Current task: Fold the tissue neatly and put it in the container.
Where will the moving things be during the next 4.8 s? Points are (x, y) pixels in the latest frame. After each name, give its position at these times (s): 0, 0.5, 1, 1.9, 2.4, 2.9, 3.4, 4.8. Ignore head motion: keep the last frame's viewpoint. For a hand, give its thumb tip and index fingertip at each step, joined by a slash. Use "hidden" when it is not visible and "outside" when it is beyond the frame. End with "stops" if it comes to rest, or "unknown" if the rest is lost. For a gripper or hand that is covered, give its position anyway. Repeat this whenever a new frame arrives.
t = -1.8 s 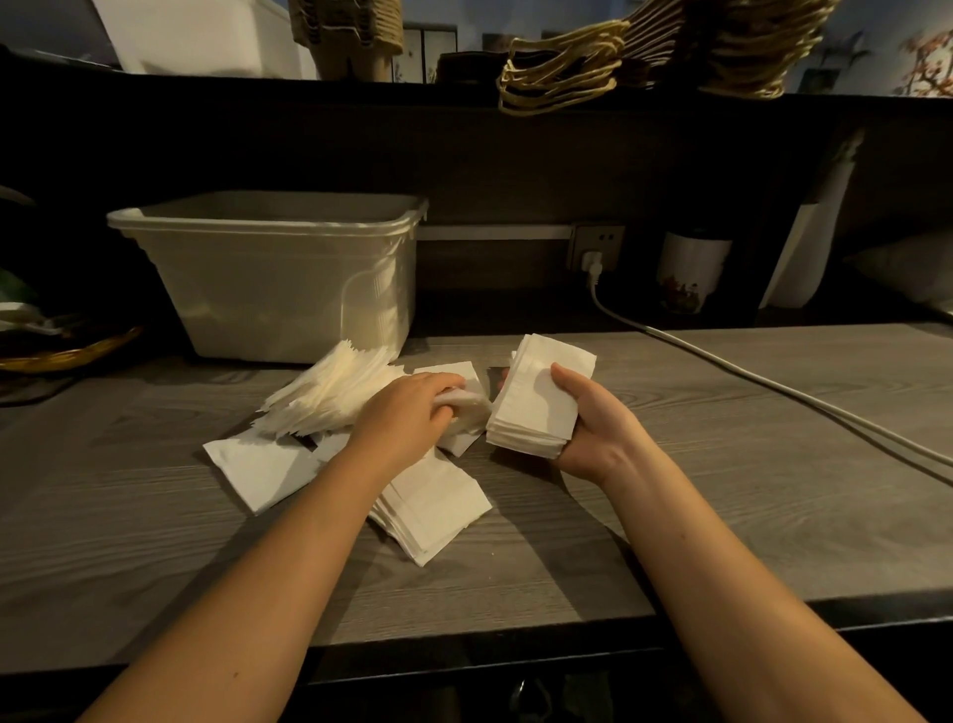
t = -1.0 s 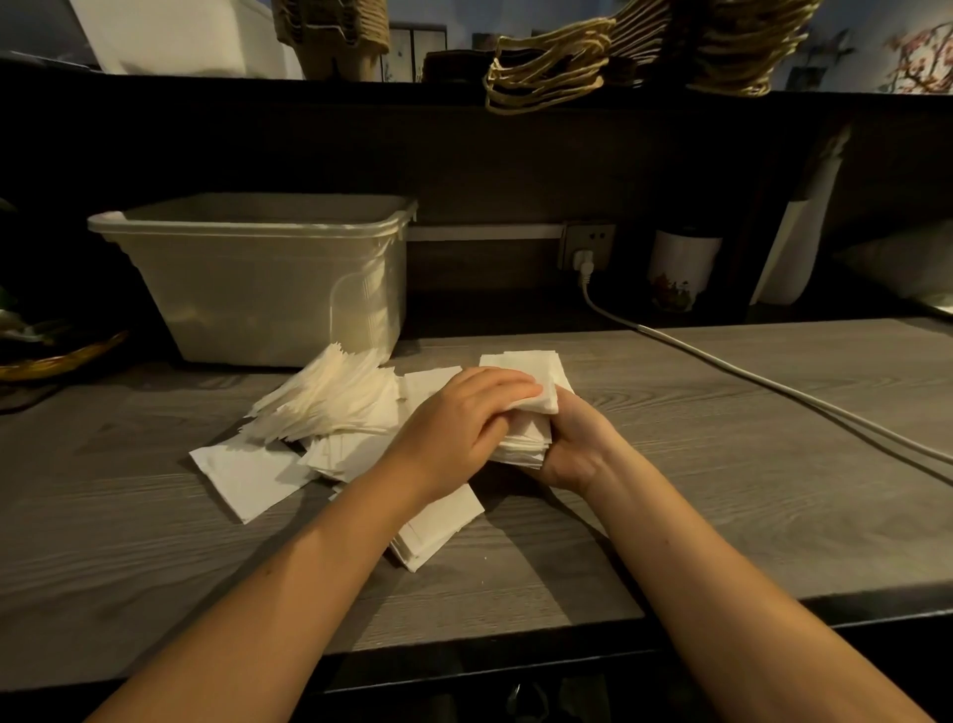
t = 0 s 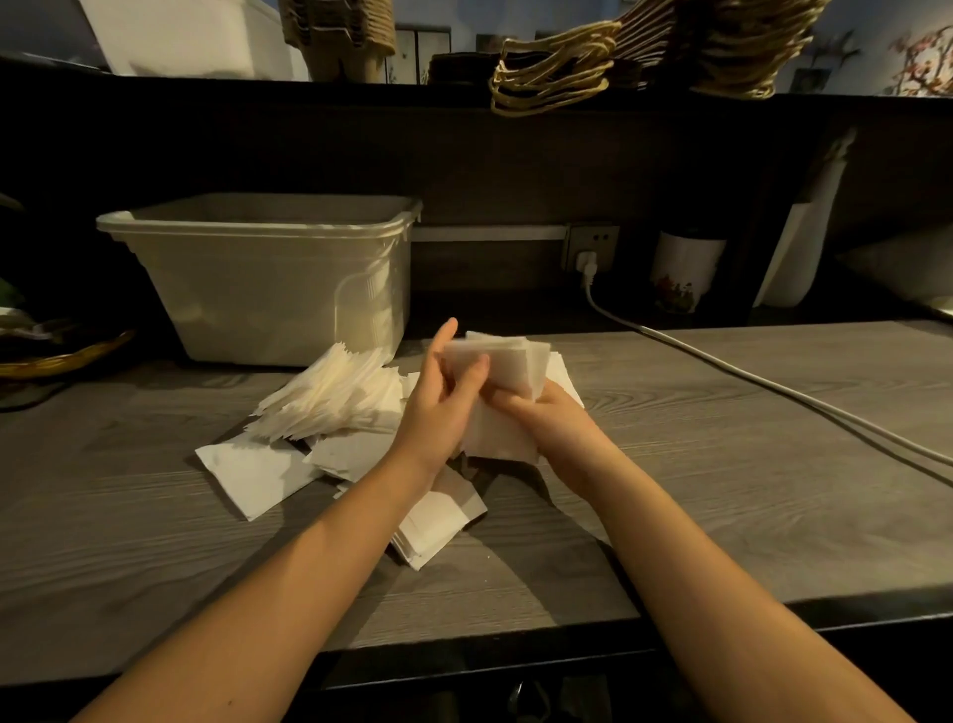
thick stack of white folded tissues: (502, 395) (508, 418) (515, 402) (535, 391) (524, 382) (523, 394) (518, 405) (543, 406)
left hand: (483, 353)/(455, 310) (488, 336)/(478, 311) (496, 323)/(489, 317) (517, 360)/(515, 350) (509, 363)/(501, 357) (519, 359)/(486, 306) (486, 343)/(489, 336) (522, 379)/(510, 357)
right hand: (478, 386)/(478, 370) (480, 396)/(478, 369) (483, 384)/(484, 349) (516, 359)/(516, 345) (511, 371)/(504, 359) (492, 380)/(493, 345) (488, 387)/(495, 355) (546, 400)/(555, 349)

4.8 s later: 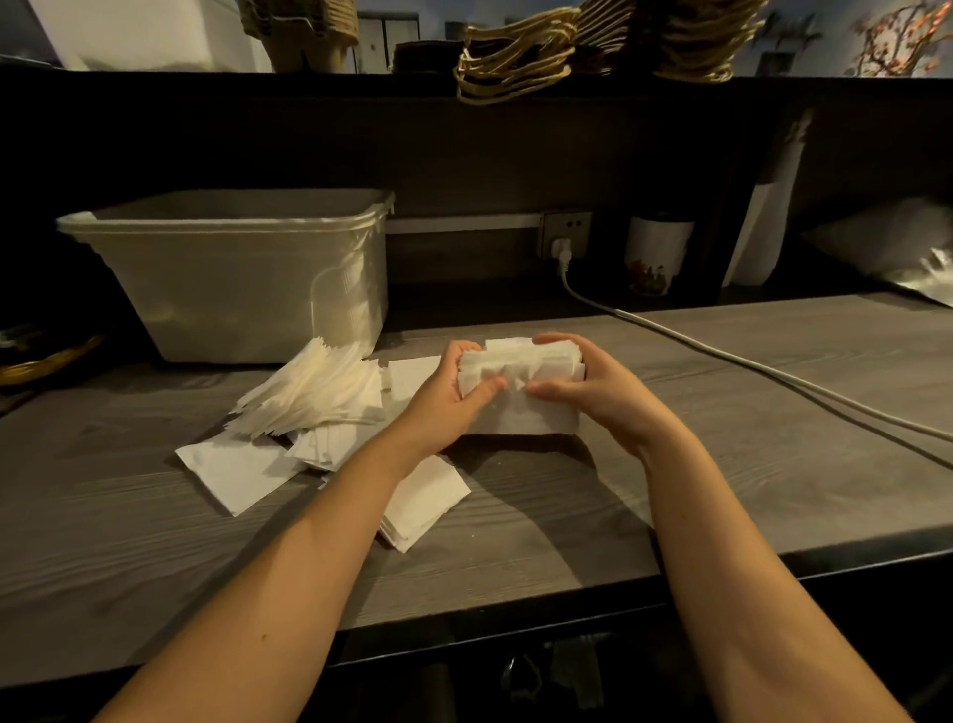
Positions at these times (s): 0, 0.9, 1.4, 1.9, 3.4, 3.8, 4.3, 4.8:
thick stack of white folded tissues: (520, 389) (523, 410) (520, 407) (531, 378) (568, 358) (583, 361) stops
stack of white folded tissues: hidden hidden hidden hidden (438, 383) (441, 387) (440, 389) (472, 368)
left hand: (499, 365)/(487, 344) (520, 413)/(494, 367) (524, 415)/(490, 350) (525, 391)/(511, 360) (469, 403)/(441, 362) (431, 392)/(438, 371) (416, 382)/(435, 374) (462, 366)/(490, 345)
right hand: (523, 384)/(531, 334) (540, 416)/(542, 374) (532, 431)/(538, 372) (555, 366)/(550, 342) (582, 351)/(615, 328) (508, 312)/(509, 310) (479, 361)/(461, 380) (508, 337)/(454, 362)

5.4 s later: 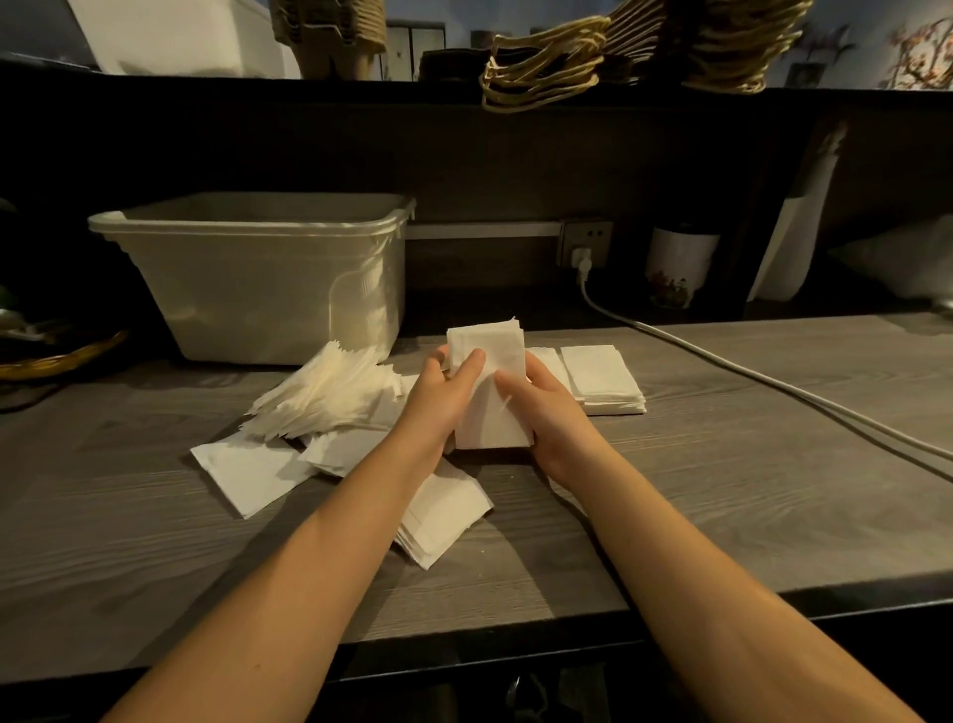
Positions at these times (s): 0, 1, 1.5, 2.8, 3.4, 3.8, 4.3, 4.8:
stack of white folded tissues: (488, 385) (493, 420) (497, 423) (525, 354) (536, 350) (561, 360) (550, 371) (547, 373)
small bunch of white tissues: hidden hidden hidden (425, 394) (425, 394) (458, 395) (457, 394) (447, 396)
left hand: (477, 345)/(452, 339) (497, 352)/(493, 336) (527, 406)/(490, 327) (510, 348)/(494, 333) (491, 333)/(491, 331) (460, 374)/(450, 349) (461, 411)/(462, 380) (416, 390)/(445, 372)
right hand: (489, 367)/(483, 343) (473, 379)/(482, 357) (493, 387)/(490, 375) (544, 327)/(514, 329) (551, 324)/(515, 321) (575, 338)/(556, 328) (555, 354)/(555, 359) (550, 354)/(549, 357)

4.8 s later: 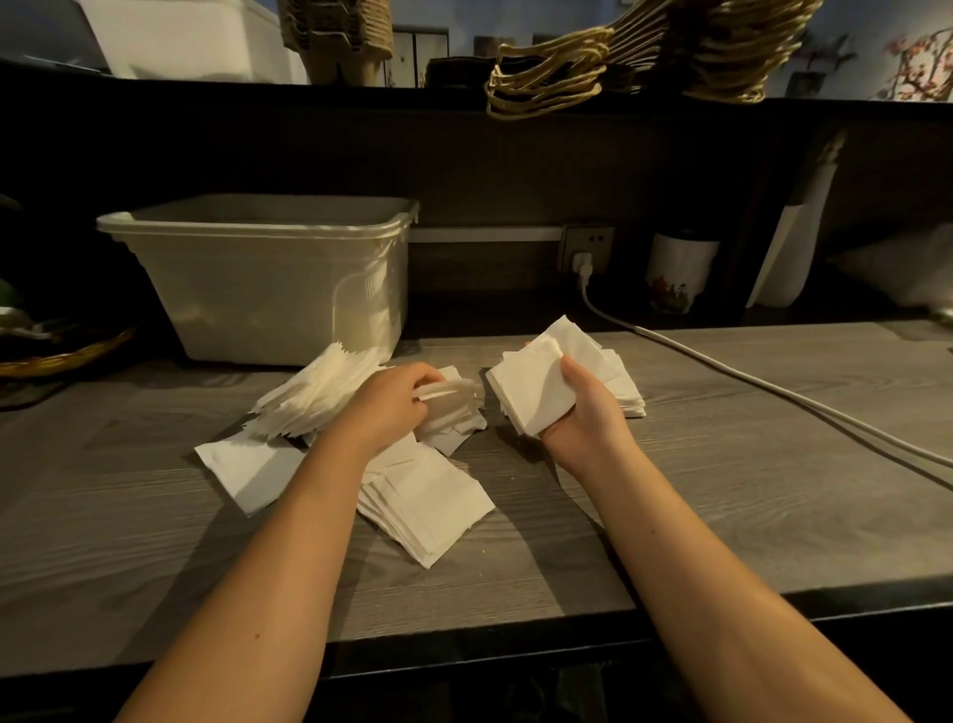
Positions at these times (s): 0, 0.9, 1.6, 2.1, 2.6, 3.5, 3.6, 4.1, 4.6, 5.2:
stack of white folded tissues: (548, 377) (511, 408) (510, 420) (513, 366) (496, 376) (531, 358) (528, 360) (512, 408) (523, 418) (516, 418)
small bunch of white tissues: (448, 398) (426, 338) (496, 404) hidden hidden hidden hidden hidden hidden hidden
left hand: (418, 393)/(446, 374) (403, 329)/(410, 335) (498, 378)/(518, 392) (473, 340)/(482, 316) (455, 351)/(467, 340) (516, 373)/(503, 356) (502, 372)/(494, 360) (510, 388)/(491, 332) (514, 424)/(507, 368) (505, 425)/(498, 371)
right hand: (551, 357)/(549, 361) (510, 383)/(503, 387) (507, 370)/(471, 381) (501, 357)/(510, 338) (483, 403)/(484, 382) (517, 352)/(512, 337) (516, 353)/(521, 334) (542, 404)/(550, 371) (527, 425)/(532, 374) (526, 429)/(525, 400)

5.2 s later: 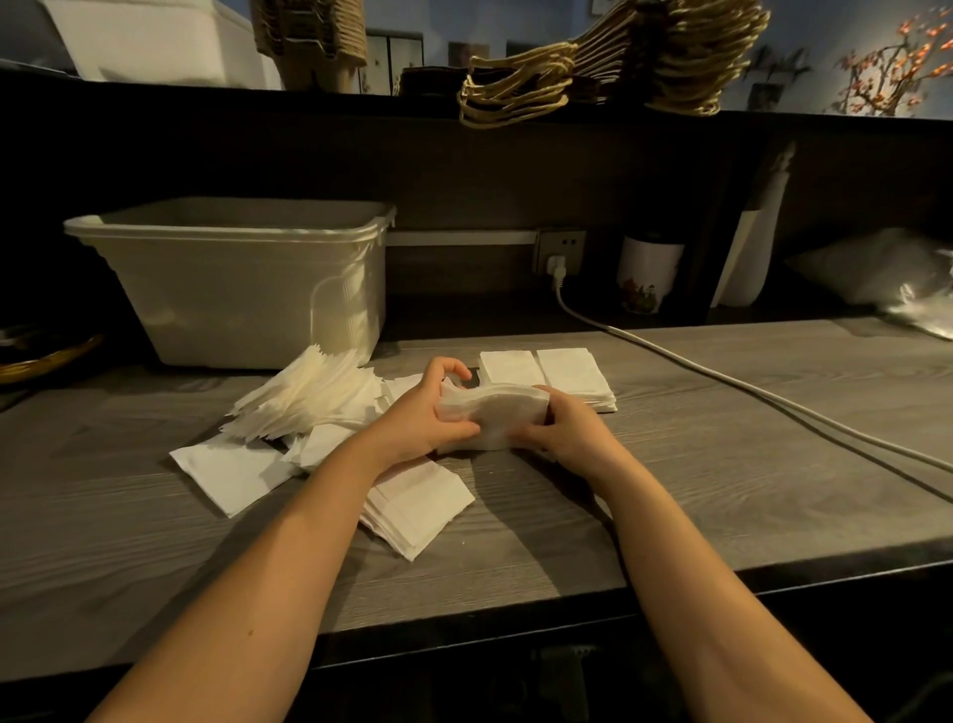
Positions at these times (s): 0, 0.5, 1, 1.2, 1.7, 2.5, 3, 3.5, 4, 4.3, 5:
stack of white folded tissues: (493, 414) (515, 374) (510, 383) (521, 385) (614, 356) (617, 377) (611, 380) (629, 379) stops
thin stack of white folded tissues: hidden hidden hidden hidden hidden (440, 401) (437, 397) (436, 392) (425, 371) (488, 364) (478, 391)
left hand: (483, 422)/(476, 370) (501, 369)/(486, 336) (496, 360)/(485, 365) (512, 378)/(500, 364) (463, 387)/(448, 342) (460, 419)/(436, 385) (455, 406)/(437, 388) (421, 384)/(423, 399) (404, 335)/(404, 376) (477, 374)/(491, 366) (460, 346)/(440, 314)
right hand: (503, 426)/(502, 398) (529, 365)/(531, 344) (509, 368)/(500, 364) (517, 371)/(506, 359) (610, 345)/(612, 336) (623, 365)/(643, 356) (622, 358)/(637, 349) (461, 361)/(450, 373) (479, 369)/(447, 390) (513, 345)/(464, 366) (479, 357)/(465, 364)

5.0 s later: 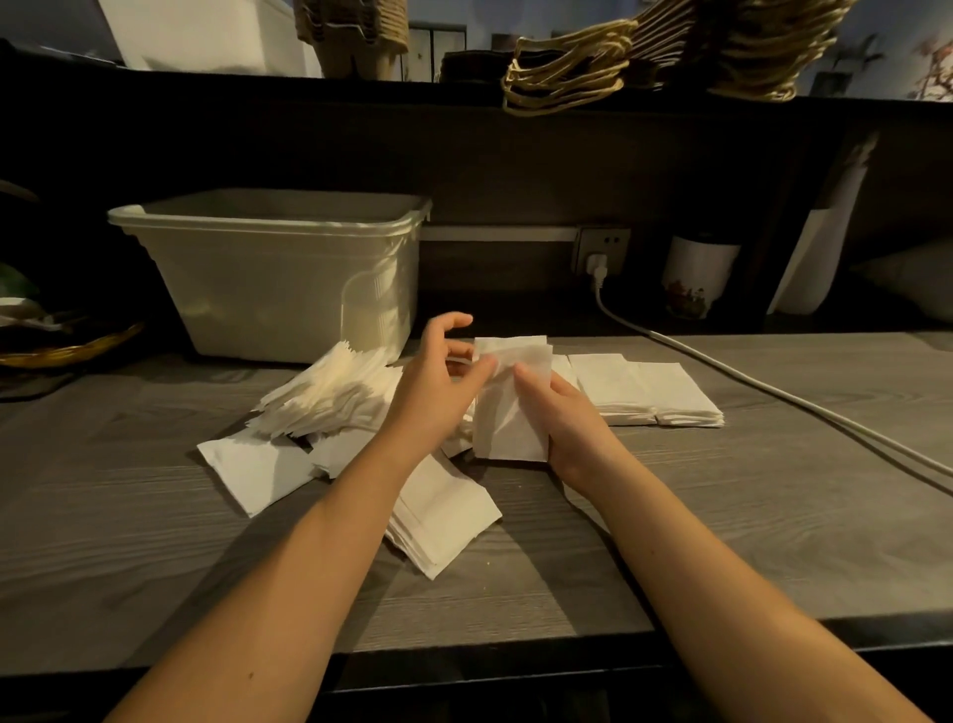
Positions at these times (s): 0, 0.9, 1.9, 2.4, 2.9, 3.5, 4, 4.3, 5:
thin stack of white folded tissues: (511, 398) (500, 401) (548, 387) (525, 407) (550, 386) (499, 422) (499, 427) (520, 402) (569, 452)
white folded tissue: hidden hidden (474, 399) (456, 354) (512, 399) hidden hidden hidden hidden
left hand: (493, 349)/(473, 314) (478, 337)/(491, 348) (459, 376)/(459, 392) (443, 339)/(446, 377) (512, 353)/(515, 344) (499, 373)/(497, 338) (505, 374)/(506, 346) (536, 400)/(544, 354) (467, 395)/(467, 382)
right hand: (513, 362)/(498, 368) (492, 375)/(487, 366) (572, 350)/(566, 351) (541, 369)/(536, 374) (542, 363)/(527, 369) (531, 357)/(488, 374) (503, 380)/(487, 383) (529, 365)/(512, 366) (556, 405)/(553, 413)

